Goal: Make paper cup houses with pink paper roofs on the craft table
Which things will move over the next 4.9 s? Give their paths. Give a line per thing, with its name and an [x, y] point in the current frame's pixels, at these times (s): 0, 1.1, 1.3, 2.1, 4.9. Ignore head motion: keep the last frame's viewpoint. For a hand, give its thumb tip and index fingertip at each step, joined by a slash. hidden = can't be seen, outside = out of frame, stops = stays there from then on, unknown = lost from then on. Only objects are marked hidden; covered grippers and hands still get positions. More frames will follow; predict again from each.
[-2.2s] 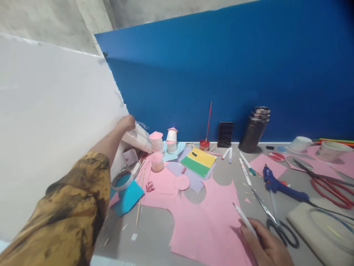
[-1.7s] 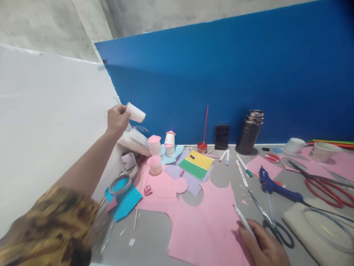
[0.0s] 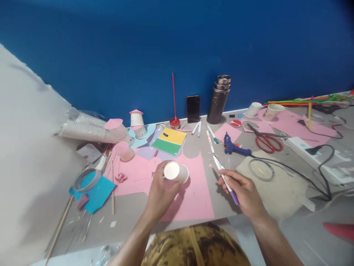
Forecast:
white paper cup: [176, 172] [189, 171] [191, 173] [187, 177] [186, 181]
white marker with purple cap: [226, 180] [197, 162] [199, 165] [196, 167] [213, 189]
large pink paper sheet with cutouts: [187, 194] [185, 194] [186, 197] [169, 187] [162, 190]
left hand: [178, 180]/[170, 164] [187, 230]/[179, 221] [182, 226]/[178, 227] [158, 181]/[164, 173] [182, 188]/[183, 185]
right hand: [224, 176]/[218, 173] [190, 171]/[192, 159] [194, 173]/[194, 162] [190, 177]/[190, 165] [210, 194]/[204, 187]

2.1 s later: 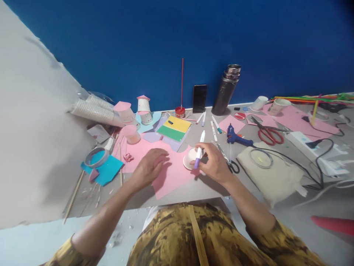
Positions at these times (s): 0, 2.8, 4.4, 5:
white marker with purple cap: [200, 150] [214, 172] [213, 171] [224, 152]
left hand: [164, 160]/[169, 155] [185, 169]/[186, 166] unknown
right hand: [193, 159]/[194, 148] [211, 176]/[205, 170] [210, 176]/[205, 169] [214, 150]/[213, 152]

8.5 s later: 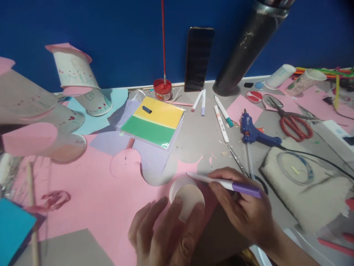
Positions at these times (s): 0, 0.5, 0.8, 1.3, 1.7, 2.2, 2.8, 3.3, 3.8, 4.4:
white paper cup: [187, 198] [187, 196] [187, 196] [188, 198] [189, 198] [193, 202] [196, 213] [196, 215] stops
white marker with purple cap: [225, 185] [232, 185] [244, 192] [246, 197] [239, 195] [255, 212] [245, 211] [244, 214] [252, 232] [255, 248]
left hand: [183, 221]/[197, 210] [180, 216]/[197, 207] [179, 214]/[196, 207] [176, 216]/[203, 209] [181, 217]/[201, 205] [170, 226]/[197, 208] [174, 229]/[197, 221] [178, 231]/[197, 221] stops
right hand: [215, 181]/[212, 182] [220, 182]/[215, 181] [228, 188]/[225, 186] [230, 193]/[227, 193] [226, 192]/[222, 190] [246, 210]/[239, 209] [237, 209]/[232, 207] [236, 212]/[231, 210] [243, 229]/[238, 226] [244, 244]/[239, 244]

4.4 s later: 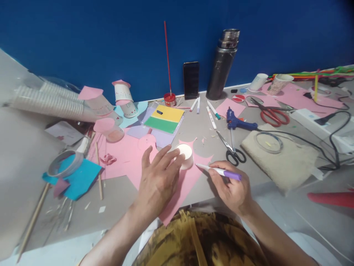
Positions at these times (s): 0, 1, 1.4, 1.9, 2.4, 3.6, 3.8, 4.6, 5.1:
white marker with purple cap: [219, 171] [223, 174] [232, 148] [194, 145] [179, 124] [174, 137] [173, 138] [179, 135] [183, 131]
left hand: [175, 164]/[185, 158] [171, 166]/[184, 157] [170, 169]/[186, 159] [185, 177]/[191, 156] [197, 185]/[193, 168] [203, 190]/[199, 185] [202, 188]/[199, 184] [202, 187]/[200, 181] [200, 187]/[202, 178]
right hand: [213, 170]/[211, 171] [215, 172]/[214, 173] [220, 150]/[214, 144] [187, 149]/[183, 144] [171, 127]/[175, 128] [169, 133]/[177, 137] [167, 134]/[176, 138] [173, 131]/[183, 136] [178, 127]/[185, 127]

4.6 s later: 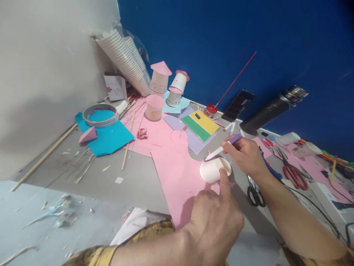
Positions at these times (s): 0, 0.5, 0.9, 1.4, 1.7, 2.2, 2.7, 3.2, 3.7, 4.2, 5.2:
white paper cup: [215, 170] [214, 170] [223, 162] [218, 178] [215, 178] [215, 180] [218, 178] [218, 178] [222, 179] [231, 170] [207, 115]
white marker with purple cap: [223, 148] [230, 146] [229, 164] [226, 194] [225, 188] [225, 188] [229, 194] [235, 202] [258, 205] [267, 209] [226, 135]
left hand: [226, 209]/[222, 201] [227, 208]/[227, 200] [220, 195]/[231, 181] [225, 176]/[227, 182] [225, 174]/[225, 182] [222, 173]/[224, 181] [224, 172]/[225, 175] [227, 168]/[220, 172] [225, 170]/[229, 175] [228, 178]/[231, 157] [204, 142]/[200, 144]
right hand: [222, 141]/[225, 150] [230, 141]/[233, 144] unknown

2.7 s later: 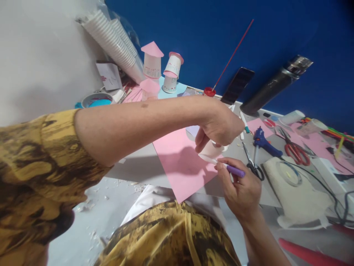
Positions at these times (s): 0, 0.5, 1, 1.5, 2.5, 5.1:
white paper cup: [211, 150] [211, 150] [214, 151] [224, 144] [202, 95] hidden
white marker with purple cap: [223, 165] [229, 171] [252, 175] [262, 179] [223, 115] hidden
black-handled scissors: [251, 164] [251, 164] [251, 164] [251, 164] [251, 164] [252, 176]
left hand: [216, 144]/[219, 149] [219, 141]/[214, 147] [218, 143]/[223, 149] [222, 152]/[226, 133] [199, 122]/[196, 125] unknown
right hand: [221, 164]/[218, 163] [228, 169]/[225, 170] [253, 173]/[250, 172] [265, 178]/[261, 177] [214, 133]/[216, 122] [256, 187]/[256, 189]

